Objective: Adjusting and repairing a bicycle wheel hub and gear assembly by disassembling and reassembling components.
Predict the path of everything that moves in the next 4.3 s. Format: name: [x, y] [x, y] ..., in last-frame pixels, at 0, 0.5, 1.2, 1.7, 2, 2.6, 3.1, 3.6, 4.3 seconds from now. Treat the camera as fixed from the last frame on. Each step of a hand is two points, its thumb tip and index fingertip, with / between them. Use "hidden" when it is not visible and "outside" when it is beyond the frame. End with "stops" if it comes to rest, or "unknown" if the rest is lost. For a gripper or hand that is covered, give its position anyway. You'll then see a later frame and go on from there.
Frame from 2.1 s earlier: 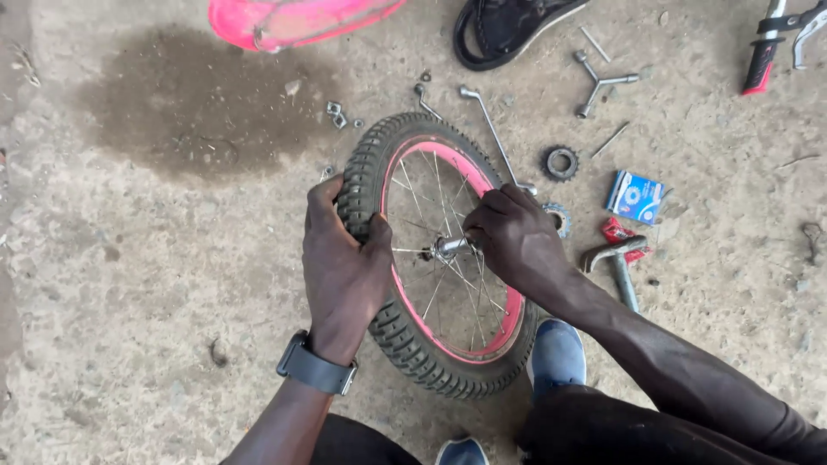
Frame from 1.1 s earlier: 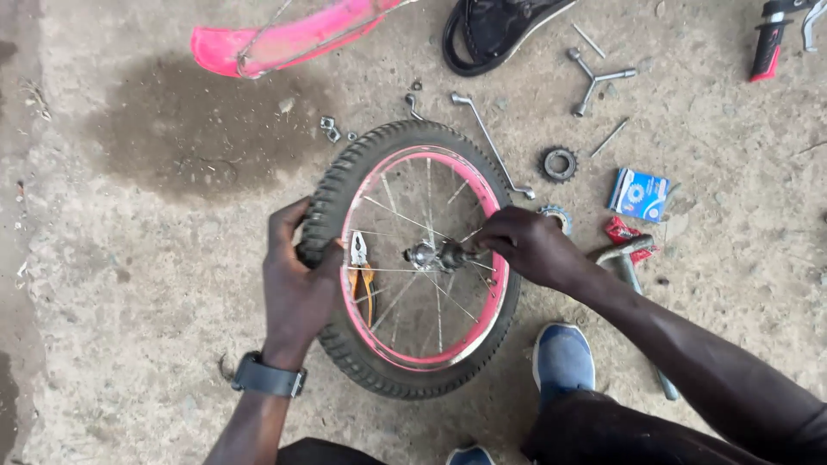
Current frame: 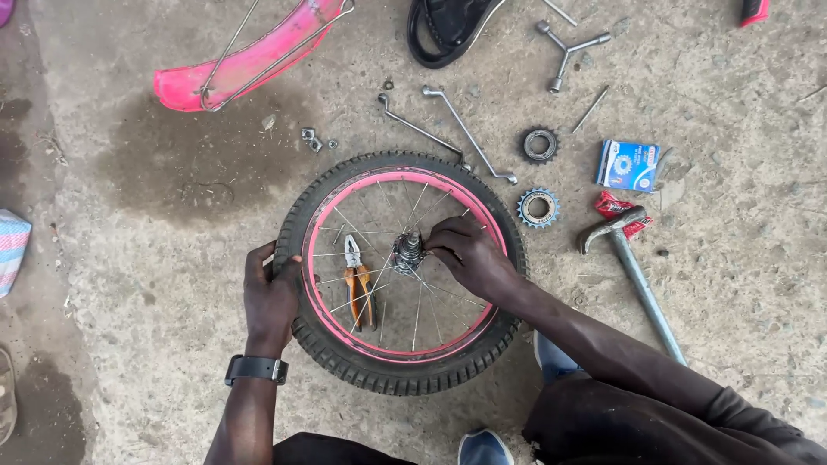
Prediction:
small bicycle wheel with pink rim: [402, 270] [403, 270] [399, 271] [391, 268] [390, 267] [383, 269] [382, 256] [390, 245] [390, 250]
thin yellowish grass stalk: hidden hidden [444, 240] [418, 223] [481, 193] [456, 175] [525, 257] [461, 260] [461, 276]
left hand: [291, 260]/[274, 249] [298, 252]/[276, 243] [295, 256]/[271, 244] [296, 256]/[270, 236] [293, 252]/[269, 232] [294, 252]/[269, 230] [294, 251]/[268, 224] stops
right hand: [433, 247]/[428, 246] [428, 257]/[423, 251] [436, 248]/[428, 231] [409, 241]/[400, 228] [410, 257]/[394, 258] [425, 244]/[402, 258] [476, 277]/[454, 273] [422, 255]/[413, 243] [426, 254]/[422, 244]

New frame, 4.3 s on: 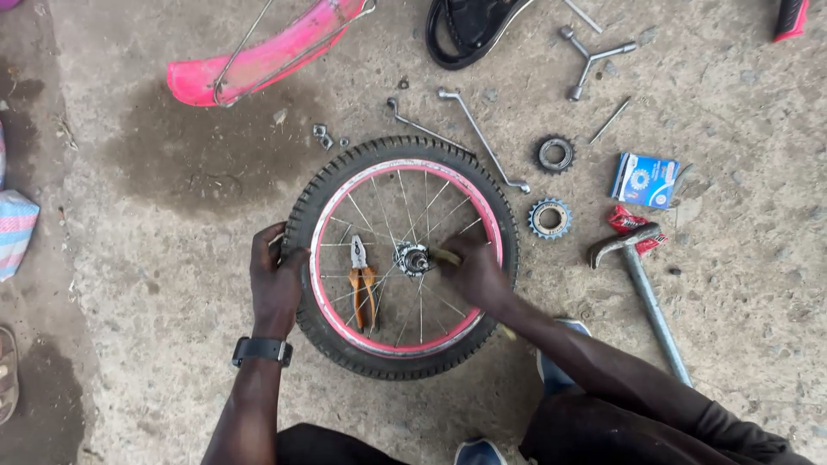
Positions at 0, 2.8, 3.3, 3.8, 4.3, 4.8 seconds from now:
blue-toothed freewheel sprocket: [549, 218] hidden outside hidden outside hidden

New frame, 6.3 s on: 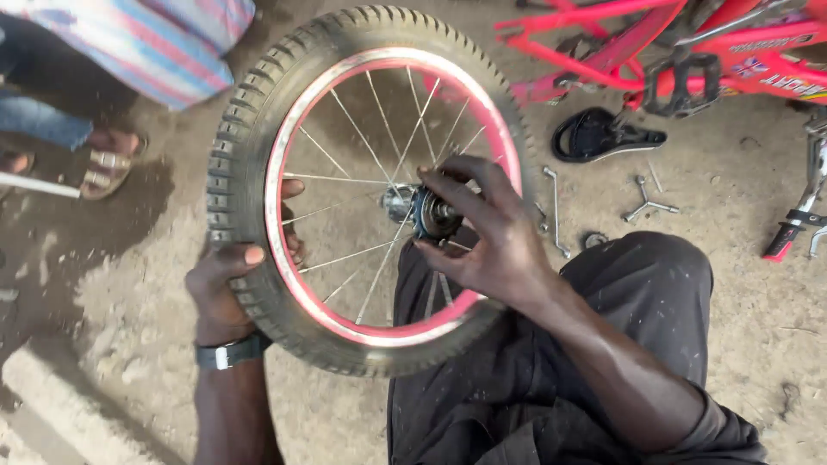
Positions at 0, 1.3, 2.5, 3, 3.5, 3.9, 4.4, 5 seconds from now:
small bicycle wheel with pink rim: [377, 194] [410, 287] [409, 303] [408, 298] [407, 296] stops
blue-toothed freewheel sprocket: [438, 211] [421, 293] [420, 313] [416, 307] [414, 302] [414, 295] stops
left hand: [253, 258]/[285, 187] [401, 292]/[396, 291] [399, 323]/[393, 318] [398, 316]/[390, 313] [392, 299]/[389, 291] [398, 302]/[391, 288] [395, 292]/[392, 274] [392, 295]/[388, 281]
right hand: [417, 238]/[424, 173] [442, 285]/[436, 270] [433, 296]/[425, 283] [426, 289]/[417, 276] [436, 291]/[432, 285] [435, 286]/[434, 277] [440, 291]/[441, 287] [436, 286]/[433, 280]

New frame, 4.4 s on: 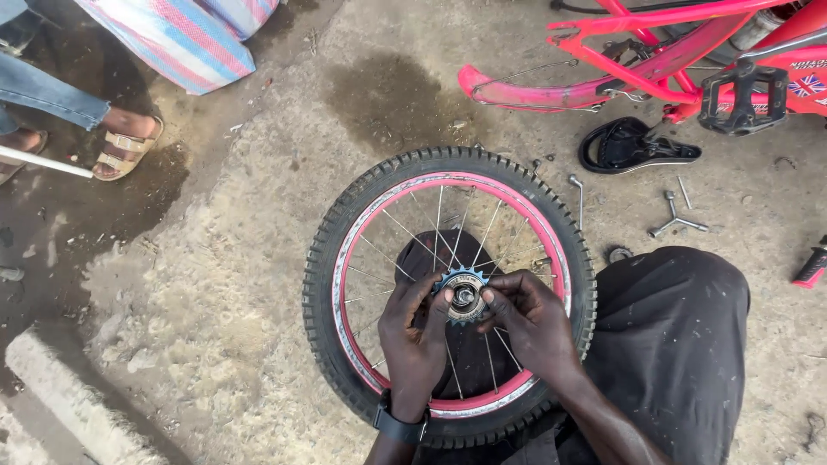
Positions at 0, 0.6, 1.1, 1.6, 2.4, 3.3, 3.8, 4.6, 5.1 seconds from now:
right hand: [488, 295]/[487, 291] [486, 290]/[481, 284] [489, 297]/[488, 293] [497, 305]/[496, 299] [498, 299]/[501, 274] [489, 303]/[492, 298] [493, 304]/[497, 321] [480, 310]/[496, 329] [482, 296]/[484, 277]

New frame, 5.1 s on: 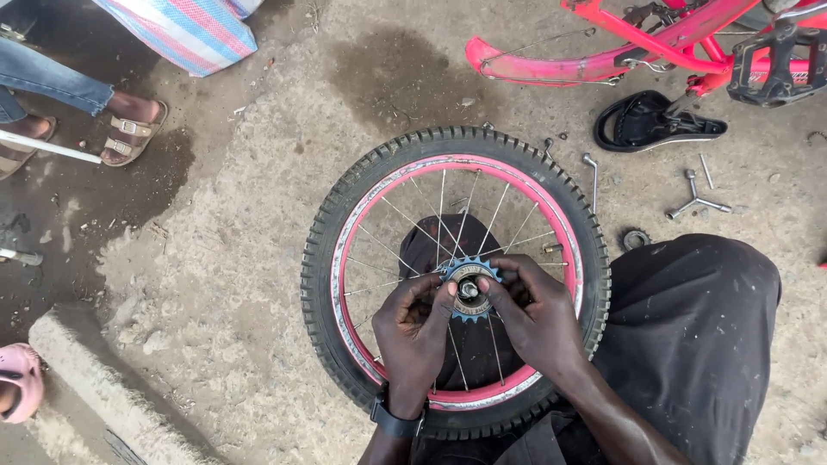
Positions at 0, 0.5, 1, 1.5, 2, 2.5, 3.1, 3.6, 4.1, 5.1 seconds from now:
left hand: [450, 289]/[445, 279] [442, 287]/[437, 278] [440, 282]/[433, 271] [425, 283]/[439, 265] [408, 286]/[418, 256] [417, 283]/[417, 257] [410, 271]/[411, 246] [411, 273]/[411, 248] [413, 275]/[411, 252] [423, 275]/[416, 248]
right hand: [484, 286]/[486, 266] [483, 281]/[478, 264] [480, 299]/[491, 308] [487, 306]/[497, 274] [510, 345]/[525, 379] [503, 293]/[505, 247] [488, 296]/[493, 303] [487, 315]/[487, 352] [517, 335]/[489, 334] [483, 359]/[479, 307]

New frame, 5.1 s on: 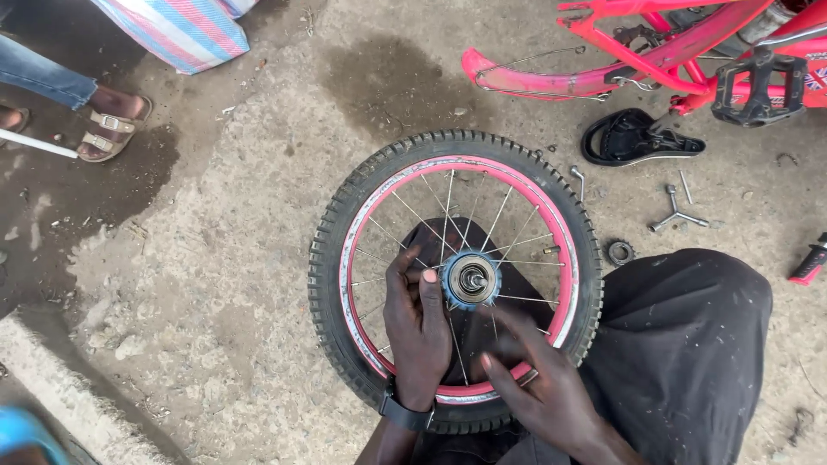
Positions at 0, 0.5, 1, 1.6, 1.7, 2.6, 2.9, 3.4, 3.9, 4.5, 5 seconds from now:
small bicycle wheel with pink rim: [456, 282] [457, 281] [450, 295] [445, 295] [448, 294] [433, 309] [439, 309] [441, 307] [435, 301] [428, 301] [433, 283]
blue-toothed freewheel sprocket: [472, 279] [474, 278] [461, 300] [446, 296] [449, 294] [432, 310] [439, 309] [429, 301] [425, 294] [432, 300] [447, 284]
left hand: [427, 274]/[419, 248] [427, 276]/[422, 250] [427, 299]/[411, 268] [425, 305]/[415, 284] [425, 295]/[418, 278] [423, 342]/[409, 285] [430, 340]/[415, 287] [423, 327]/[411, 281] [415, 321]/[400, 279] [407, 299]/[408, 324] [412, 277]/[431, 269]
right hand: [485, 361]/[481, 309] [514, 340]/[498, 307] [491, 322]/[498, 267] [452, 323]/[454, 252] [450, 318]/[462, 253] [442, 345]/[411, 276] [457, 346]/[416, 272] [442, 329]/[411, 268] [446, 293]/[436, 258] [457, 270]/[463, 295] [472, 262]/[470, 283]

